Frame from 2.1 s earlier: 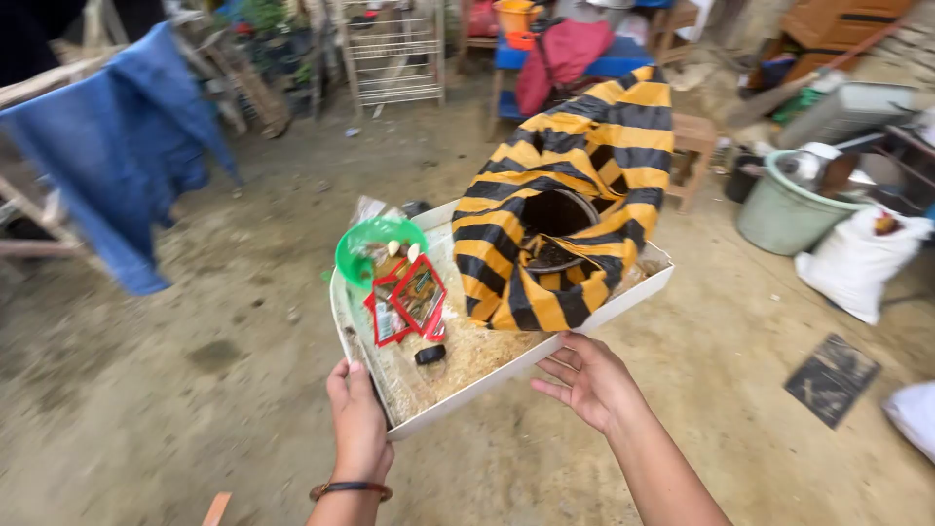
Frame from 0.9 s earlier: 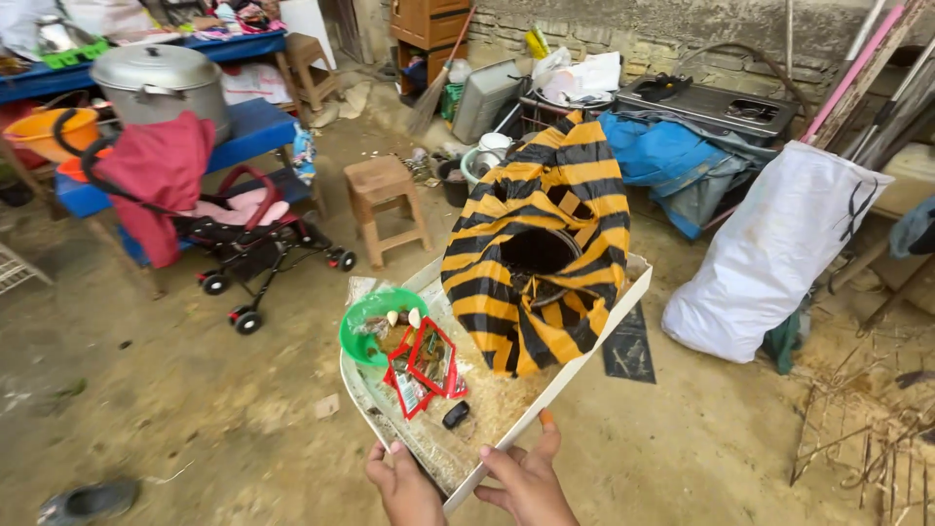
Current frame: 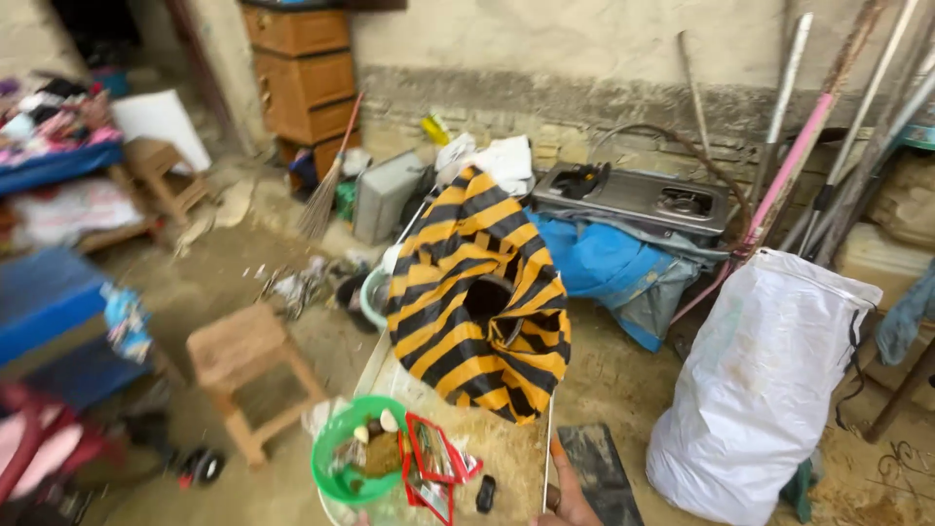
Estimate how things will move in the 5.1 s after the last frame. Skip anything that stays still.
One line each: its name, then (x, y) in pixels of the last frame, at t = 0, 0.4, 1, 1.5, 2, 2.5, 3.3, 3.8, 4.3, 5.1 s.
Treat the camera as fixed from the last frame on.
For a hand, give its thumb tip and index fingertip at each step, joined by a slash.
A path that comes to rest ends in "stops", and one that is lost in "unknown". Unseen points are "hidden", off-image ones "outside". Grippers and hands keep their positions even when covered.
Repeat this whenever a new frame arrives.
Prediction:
white tray with striped bag and green bowl: (467, 416) (501, 311) (492, 245) (507, 177) (546, 154) (548, 154) (537, 168) (537, 168) (537, 168) hidden
right hand: (533, 506)/(551, 437) (556, 375)/(571, 337) (537, 294)/(540, 302) (545, 207)/(546, 208) (574, 183)/(573, 185) (565, 182)/(565, 183) (544, 200)/(553, 201) (519, 186)/(522, 187) (442, 202)/(442, 203) (391, 181)/(385, 182)

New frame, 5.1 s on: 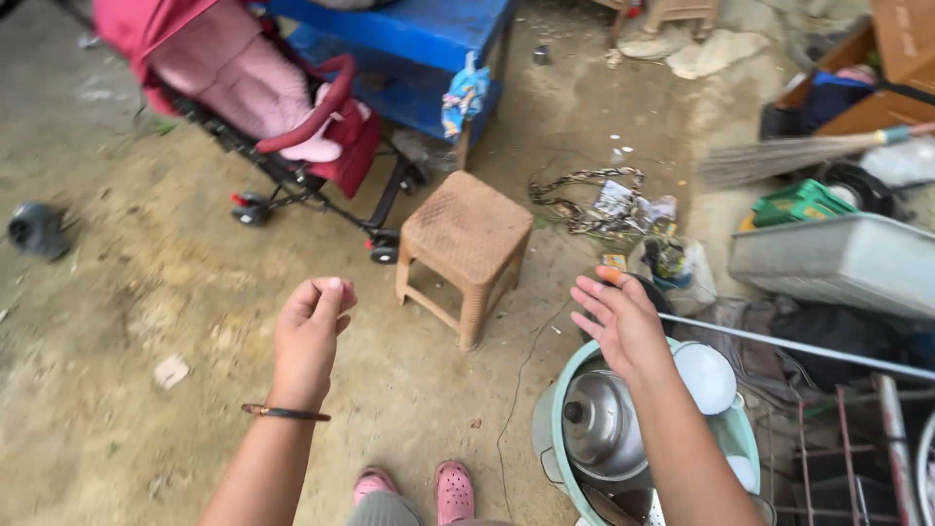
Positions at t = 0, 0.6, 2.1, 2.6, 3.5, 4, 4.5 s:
left hand: (340, 286)/(348, 292) (74, 501)/(85, 496) outside unknown
right hand: (602, 289)/(602, 272) (394, 301)/(390, 287) outside outside outside unknown

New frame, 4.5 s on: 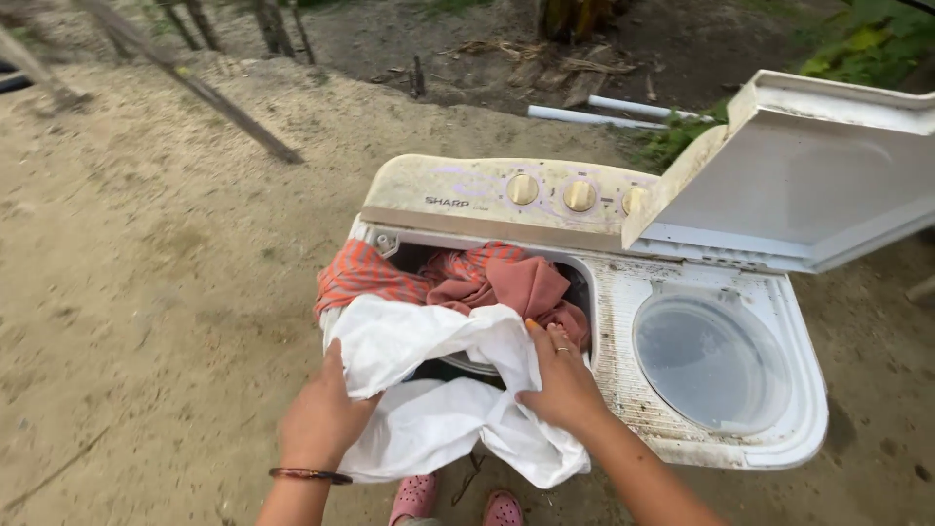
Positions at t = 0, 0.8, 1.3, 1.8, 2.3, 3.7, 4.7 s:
Sharp twin-tub washing machine: (577, 307) (577, 307) (577, 307) (577, 307) (577, 307) (577, 307) (559, 323)
spin tub lid: (796, 175) (796, 175) (796, 175) (796, 175) (796, 175) (867, 185) outside
white printed sack: (446, 387) (460, 300) (442, 289) (496, 298) (520, 320) (604, 337) (604, 337)
left hand: (380, 389)/(332, 335) (383, 295)/(398, 300) (407, 301)/(386, 306) (529, 371)/(532, 280) (562, 364)/(543, 319) (795, 205)/(774, 134) (554, 343)/(537, 293)
right hand: (518, 401)/(538, 320) (562, 309)/(574, 269) (495, 334)/(515, 283) (566, 371)/(618, 326) (752, 430)/(760, 395) (834, 399)/(886, 374) (814, 340)/(868, 349)

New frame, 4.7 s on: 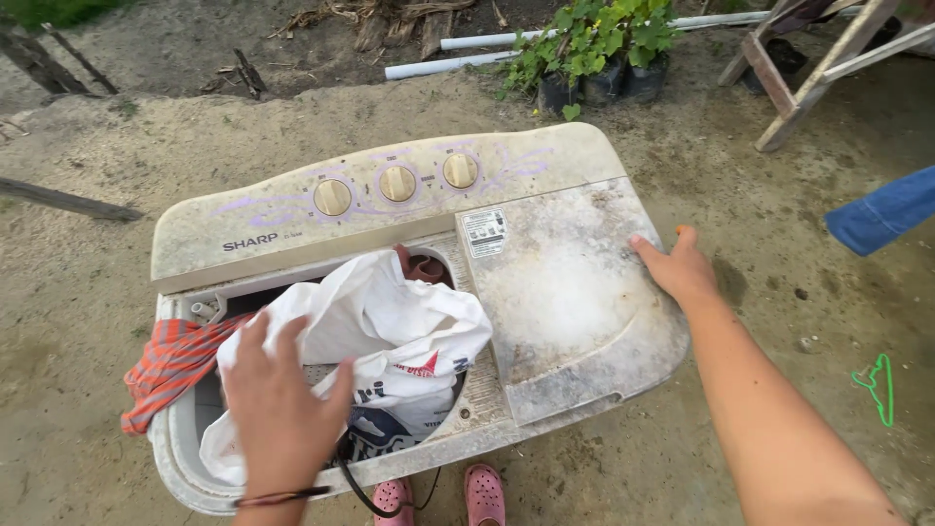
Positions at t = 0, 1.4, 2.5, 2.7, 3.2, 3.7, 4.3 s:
Sharp twin-tub washing machine: (431, 300) (444, 412) (420, 443) (437, 443) (440, 397) (444, 386) (429, 395)
white printed sack: (365, 358) (305, 430) (351, 387) (351, 387) (351, 387) (351, 387) (334, 322)
left hand: (354, 362)/(311, 318) outside/(231, 443) (180, 368)/(163, 304) (187, 363)/(173, 301) (203, 321)/(200, 261) (203, 333)/(204, 275) (186, 331)/(215, 214)
right hand: (635, 240)/(684, 230) outside outside/(307, 523) outside/(316, 522) (333, 484)/(377, 486) (324, 478)/(384, 463) (344, 365)/(416, 392)

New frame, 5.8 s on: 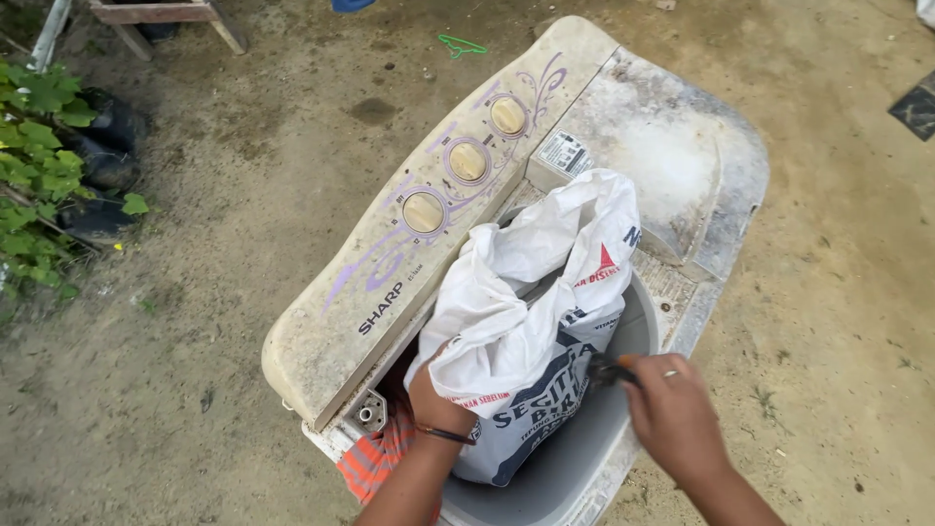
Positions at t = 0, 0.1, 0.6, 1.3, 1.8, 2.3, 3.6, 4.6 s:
white printed sack: (526, 321) (531, 316) (544, 313) (542, 343) (610, 345) (592, 370) (578, 360) (631, 403)
black power cord: (611, 371) (626, 371) (661, 379) (737, 397) (737, 397) (737, 397) hidden hidden
dusty pink garment: hidden hidden hidden (520, 259) (520, 259) (520, 259) (534, 278) outside
left hand: (495, 360)/(474, 340) (481, 350)/(461, 333) (481, 327)/(465, 309) (518, 396)/(505, 368) unknown
right hand: (620, 391)/(618, 366) (645, 377)/(642, 360) (629, 353)/(656, 294) (584, 331)/(585, 303) (668, 311)/(695, 267) (603, 338)/(590, 243) (455, 324)/(471, 268) outside

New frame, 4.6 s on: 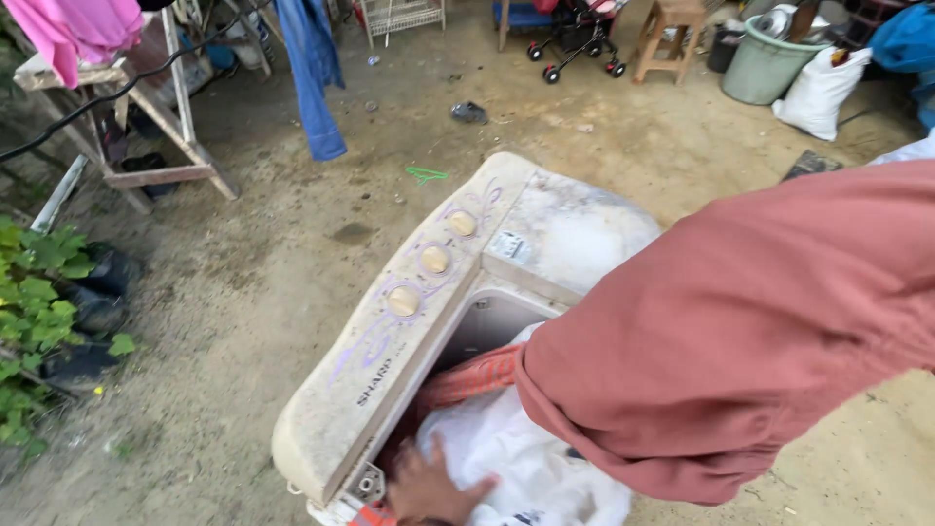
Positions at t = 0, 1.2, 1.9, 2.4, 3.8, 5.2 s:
white printed sack: (519, 460) outside hidden hidden hidden hidden
dusty pink garment: (716, 336) outside outside outside outside outside
orange and grey striped garment: (460, 383) (731, 369) (928, 337) outside outside outside
left hand: (495, 490)/(428, 429) outside (851, 437)/(831, 335) (887, 302)/(867, 270) outside outside
right hand: (815, 329)/(800, 308) outside/(915, 350) outside outside unknown

